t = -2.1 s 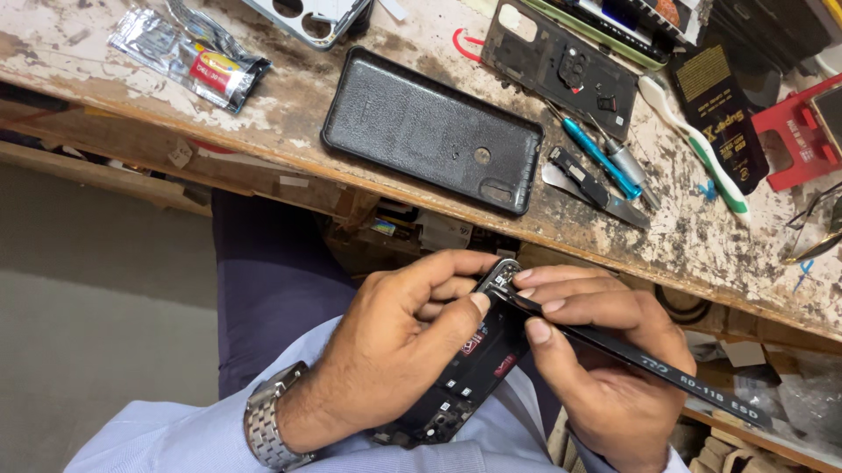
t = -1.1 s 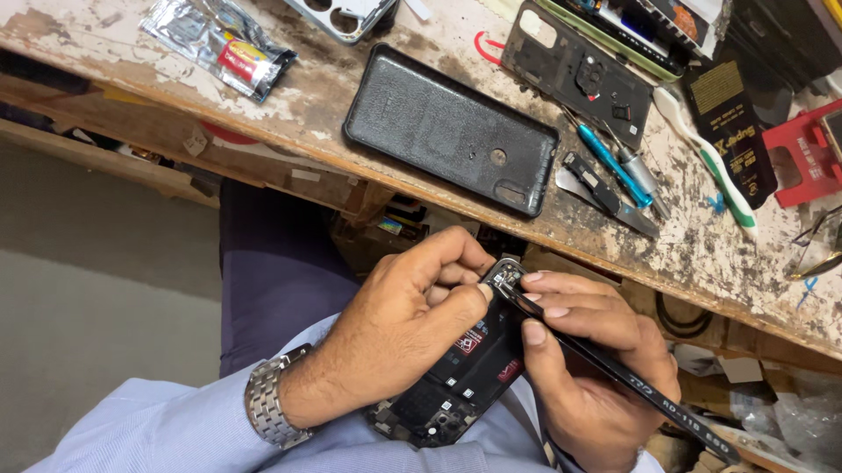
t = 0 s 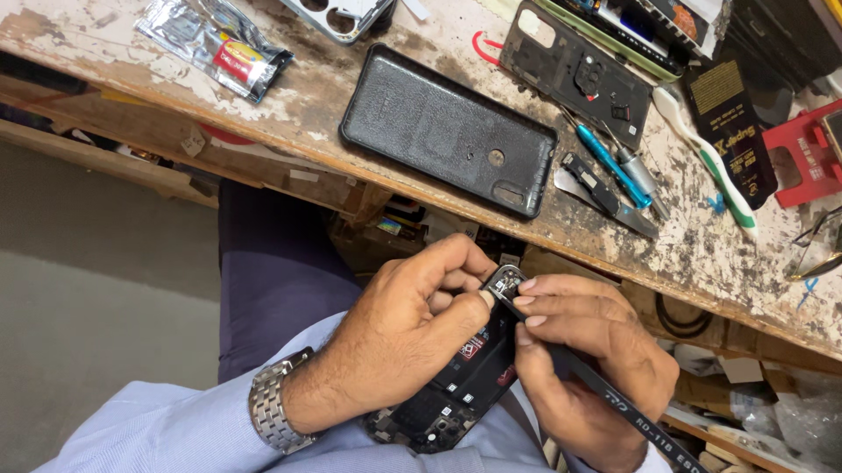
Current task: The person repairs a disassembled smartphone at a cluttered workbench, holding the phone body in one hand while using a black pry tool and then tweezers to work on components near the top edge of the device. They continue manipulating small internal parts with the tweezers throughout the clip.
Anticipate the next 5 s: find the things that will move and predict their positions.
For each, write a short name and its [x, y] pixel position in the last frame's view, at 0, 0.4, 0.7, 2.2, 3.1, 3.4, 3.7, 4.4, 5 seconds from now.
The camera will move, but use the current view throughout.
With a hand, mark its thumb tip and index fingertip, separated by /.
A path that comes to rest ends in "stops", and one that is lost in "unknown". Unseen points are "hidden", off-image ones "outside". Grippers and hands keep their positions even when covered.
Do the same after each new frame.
black ESD tweezers: [609, 393] [633, 374] [618, 380] [618, 380] [618, 374] [622, 365] [632, 360] [617, 360] [620, 358]
left hand: [483, 301]/[494, 290] [481, 292]/[488, 286] [481, 291]/[487, 282] [483, 292]/[487, 282] [485, 289]/[492, 283] [481, 289]/[491, 282] [478, 286]/[490, 276] [478, 284]/[491, 273] [486, 301]/[495, 271]
right hand: [520, 322]/[543, 318] [543, 323]/[580, 319] [525, 322]/[562, 321] [523, 320]/[560, 320] [525, 318]/[558, 319] [532, 314]/[563, 316] [546, 312]/[575, 316] [525, 311]/[558, 305] [538, 311]/[553, 303]

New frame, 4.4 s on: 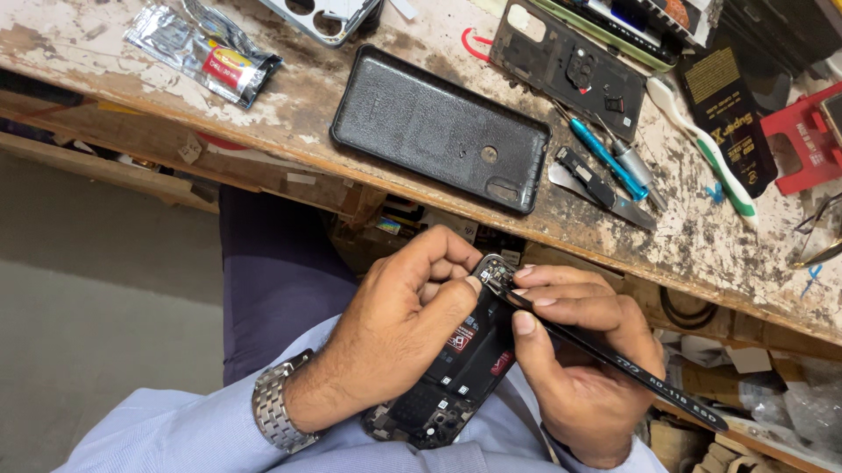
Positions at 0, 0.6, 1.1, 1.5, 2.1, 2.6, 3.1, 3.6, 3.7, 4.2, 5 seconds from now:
opened black smartphone body: [464, 353] [468, 353] [464, 354] [466, 352] [469, 352] [468, 350] [468, 352] [470, 346] stops
black ESD tweezers: [610, 359] [612, 356] [602, 364] [600, 366] [602, 367] [601, 364] [600, 368] [552, 379] [541, 377] [570, 364] [594, 359]
left hand: [470, 286]/[483, 274] [479, 303]/[488, 272] [475, 284]/[485, 276] [471, 284]/[481, 278] [475, 285]/[485, 278] [474, 285]/[485, 278] [475, 286]/[482, 278] [477, 279]/[482, 273] [472, 274]/[482, 272] [476, 277]/[484, 266] [479, 286]/[488, 269]
right hand: [518, 311]/[550, 305] [530, 312]/[544, 303] [517, 314]/[536, 307] [516, 310]/[532, 305] [517, 311]/[537, 305] [516, 309]/[535, 303] [510, 312]/[533, 304] [496, 328]/[508, 312] [494, 333]/[504, 314] [507, 315]/[526, 304] [516, 310]/[544, 305]

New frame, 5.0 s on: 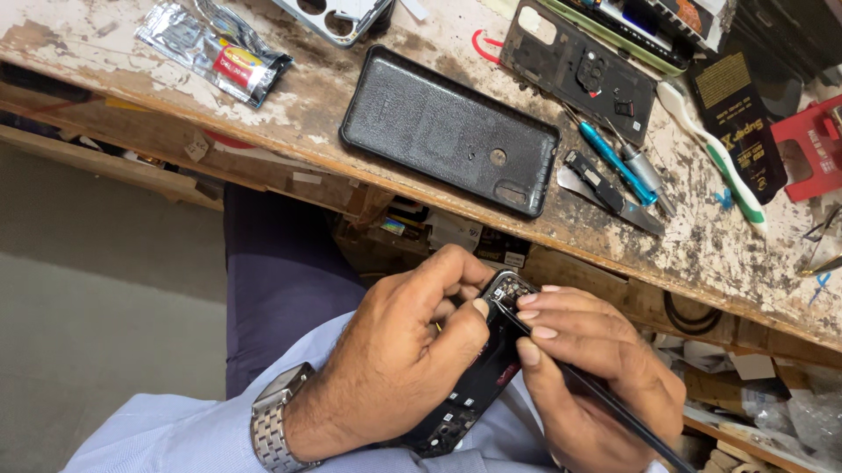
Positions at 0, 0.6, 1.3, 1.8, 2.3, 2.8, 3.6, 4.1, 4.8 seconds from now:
black ESD tweezers: [596, 390] [598, 391] [570, 393] [569, 393] [614, 356] [609, 351] [608, 341] [604, 350] [606, 339]
left hand: [480, 311]/[489, 292] [478, 306]/[486, 292] [483, 309]/[488, 292] [481, 319]/[489, 285] [481, 328]/[488, 280] [481, 328]/[486, 277] stops
right hand: [517, 336]/[545, 333] [516, 330]/[536, 325] [504, 333]/[527, 332] [505, 344]/[520, 329] [537, 323]/[558, 321] [529, 320]/[550, 318] [528, 311]/[548, 302] [518, 314]/[536, 308] [524, 315]/[545, 305]

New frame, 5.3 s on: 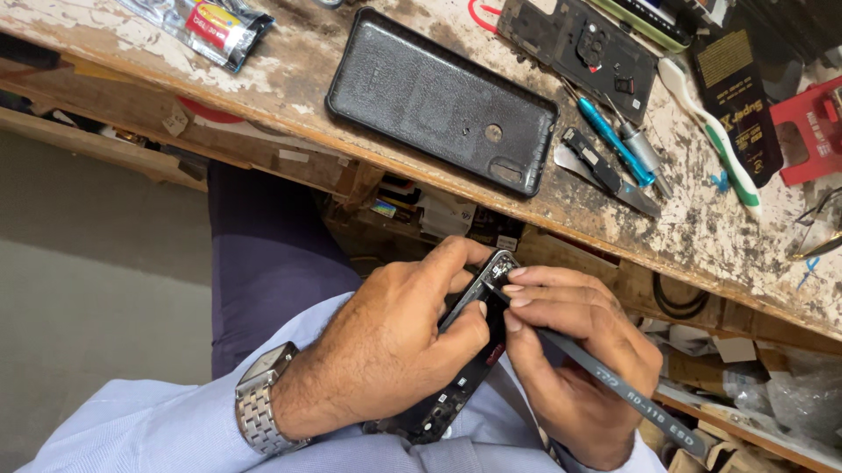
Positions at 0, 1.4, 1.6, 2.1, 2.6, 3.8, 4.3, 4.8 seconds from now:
opened black smartphone body: [468, 356] [465, 351] [464, 348] [461, 348] [461, 346] [457, 322] [471, 282] [472, 275]
black ESD tweezers: [597, 371] [629, 320] [622, 332] [605, 348] [607, 346] [599, 304] [592, 269] [576, 248]
left hand: [483, 313]/[490, 268] [477, 312]/[487, 263] [479, 302]/[489, 262] [471, 290]/[482, 267] [469, 284]/[476, 272] [454, 251]/[458, 253] [481, 203]/[486, 197] [489, 191]/[488, 192]
right hand: [513, 314]/[526, 306] [556, 296]/[578, 294] [543, 303]/[567, 301] [519, 307]/[540, 301] [515, 302]/[537, 293] [553, 278]/[579, 249] [540, 227]/[565, 196] [546, 232]/[557, 193]

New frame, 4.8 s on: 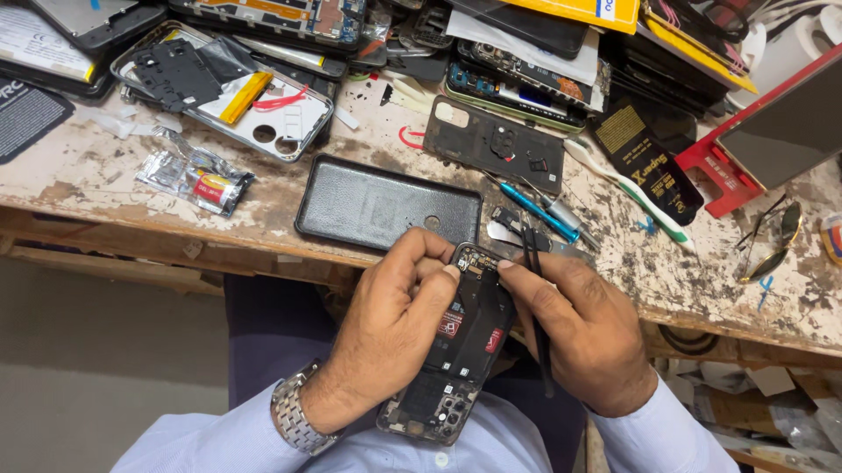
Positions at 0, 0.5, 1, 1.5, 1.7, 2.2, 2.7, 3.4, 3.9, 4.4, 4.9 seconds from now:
opened black smartphone body: [451, 344] [465, 344] [478, 349] [474, 353] [472, 355] [477, 361] stops
black ESD tweezers: [538, 307] [544, 302] [549, 302] [546, 316] [540, 323] [543, 325] [545, 321] [537, 323] [539, 329] [546, 332] [548, 334]
left hand: [451, 271]/[454, 271] [458, 281]/[471, 269] [470, 288]/[478, 269] [467, 287]/[476, 277] [467, 289]/[468, 283] [470, 296]/[473, 286] [472, 299]/[473, 287] [469, 298]/[471, 289] [474, 305]/[474, 294] [479, 314]/[482, 294] [476, 312]/[481, 291]
right hand: [514, 296]/[510, 264] [514, 289]/[519, 265] [531, 304]/[524, 271] [524, 308]/[506, 275] [519, 314]/[494, 279] [519, 322]/[498, 282] [519, 319]/[500, 290] [513, 321]/[498, 289] [520, 325]/[500, 294] [525, 325]/[505, 298] [528, 321]/[510, 299]

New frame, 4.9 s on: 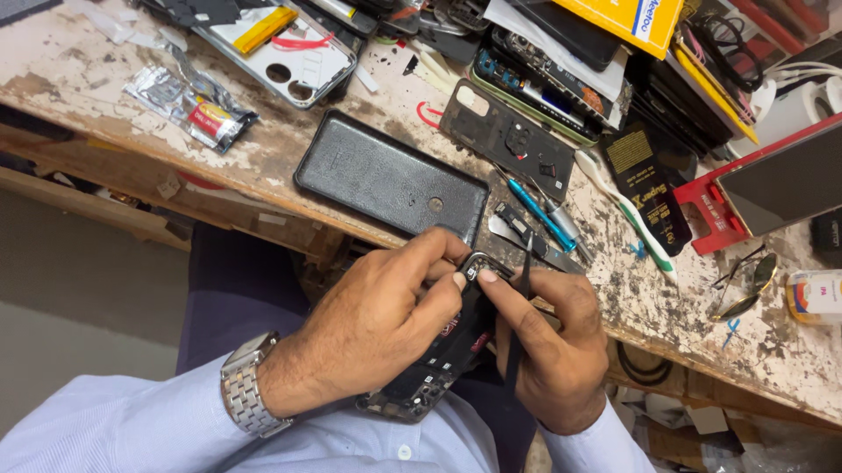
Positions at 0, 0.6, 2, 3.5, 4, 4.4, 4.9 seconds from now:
opened black smartphone body: [446, 340] [457, 338] [442, 355] [445, 360] [440, 361] [436, 368] [433, 372]
black ESD tweezers: [518, 319] [518, 371] [531, 335] [537, 339] [525, 348] [521, 360] [502, 360]
left hand: [454, 282]/[462, 265] [440, 323]/[454, 290] [449, 296]/[459, 285] [453, 303]/[463, 290] [448, 295]/[460, 286] [447, 304]/[461, 295] [444, 311]/[455, 298]
right hand: [500, 306]/[489, 277] [483, 333]/[502, 339] [494, 312]/[508, 291] [498, 315]/[513, 290] [500, 324]/[504, 296] [496, 330]/[504, 308] [482, 348]/[470, 313]

